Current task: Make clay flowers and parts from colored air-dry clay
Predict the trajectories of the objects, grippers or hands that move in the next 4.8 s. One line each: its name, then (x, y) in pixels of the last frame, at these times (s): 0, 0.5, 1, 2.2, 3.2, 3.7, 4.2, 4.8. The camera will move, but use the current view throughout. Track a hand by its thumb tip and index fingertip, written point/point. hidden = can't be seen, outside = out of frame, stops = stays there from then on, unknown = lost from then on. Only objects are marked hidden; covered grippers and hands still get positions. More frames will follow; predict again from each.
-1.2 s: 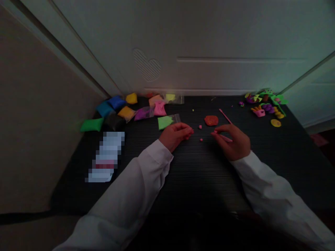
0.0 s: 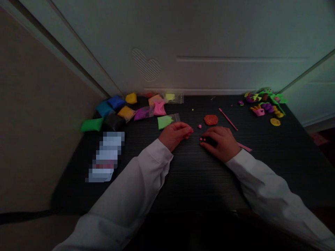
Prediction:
small pink clay ball: (201, 139) (200, 137) (197, 136) (199, 136) (202, 133) (205, 135) (203, 136) (194, 144)
left hand: (191, 129)/(190, 129) (194, 132)/(194, 130) (197, 137)/(197, 139) (193, 133)/(189, 129) (189, 127)/(188, 128) stops
right hand: (203, 144)/(202, 136) (202, 140)/(200, 135) (200, 141)/(197, 135) (201, 140)/(200, 137) (204, 137)/(203, 129) (204, 137)/(205, 134) (204, 137)/(206, 139) (194, 148)/(194, 143)

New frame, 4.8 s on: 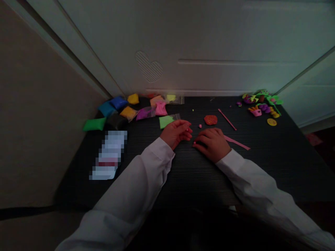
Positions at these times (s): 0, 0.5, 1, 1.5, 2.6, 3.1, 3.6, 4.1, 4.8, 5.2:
right hand: (195, 146)/(195, 142) (201, 153)/(197, 143) (198, 154)/(194, 142) (198, 152)/(195, 140) (199, 152)/(194, 143) (198, 152)/(195, 141) (197, 157)/(193, 145) (194, 159)/(190, 146) (201, 151)/(197, 142) (200, 152)/(196, 143)

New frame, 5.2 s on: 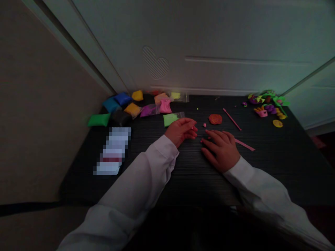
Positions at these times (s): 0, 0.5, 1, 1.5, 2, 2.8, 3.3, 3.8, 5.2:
right hand: (204, 151)/(201, 142) (205, 150)/(202, 143) (205, 149)/(203, 141) (204, 152)/(200, 145) (201, 155)/(196, 144) (204, 152)/(200, 141) (204, 151)/(201, 139) (204, 152)/(201, 140) (208, 145)/(204, 140)

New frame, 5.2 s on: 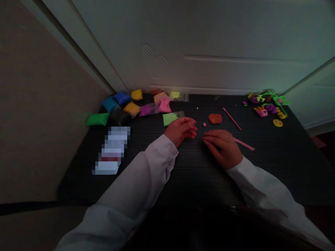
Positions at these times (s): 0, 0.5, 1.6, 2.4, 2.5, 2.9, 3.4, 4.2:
small pink clay ball: hidden (225, 133) (219, 132) (218, 130) (223, 129) (220, 130) hidden hidden
right hand: (208, 144)/(203, 140) (225, 133)/(218, 137) (219, 132)/(217, 134) (218, 131)/(215, 132) (221, 127)/(220, 134) (221, 130)/(219, 131) (226, 123)/(225, 133) (227, 122)/(227, 134)

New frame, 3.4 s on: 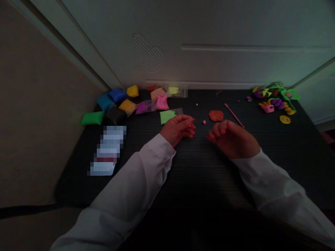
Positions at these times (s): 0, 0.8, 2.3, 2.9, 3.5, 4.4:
pinch of pink clay: (190, 126) (190, 125) hidden (191, 126) (197, 124) (201, 137)
right hand: (227, 122)/(226, 133) (229, 121)/(228, 134) (206, 141)/(204, 134) (207, 139)/(204, 136) (217, 128)/(213, 123) (204, 141)/(201, 139)

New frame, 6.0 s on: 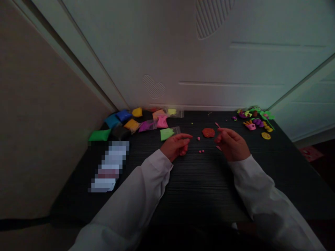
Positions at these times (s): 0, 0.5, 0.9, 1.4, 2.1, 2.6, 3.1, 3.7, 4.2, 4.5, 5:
pinch of pink clay: (219, 136) (219, 135) hidden hidden hidden hidden hidden (214, 140) (209, 139) (212, 139) hidden
left hand: (190, 140)/(191, 139) (187, 141)/(181, 138) (186, 138)/(184, 136) stops
right hand: (222, 133)/(221, 131) (221, 133)/(221, 131) (220, 136)/(222, 137) (218, 138)/(220, 140) (219, 137)/(221, 141) (221, 134)/(220, 142) (218, 136)/(215, 138) (215, 137)/(212, 136) (212, 140)/(210, 135) (213, 140)/(214, 137) (228, 131)/(227, 133)

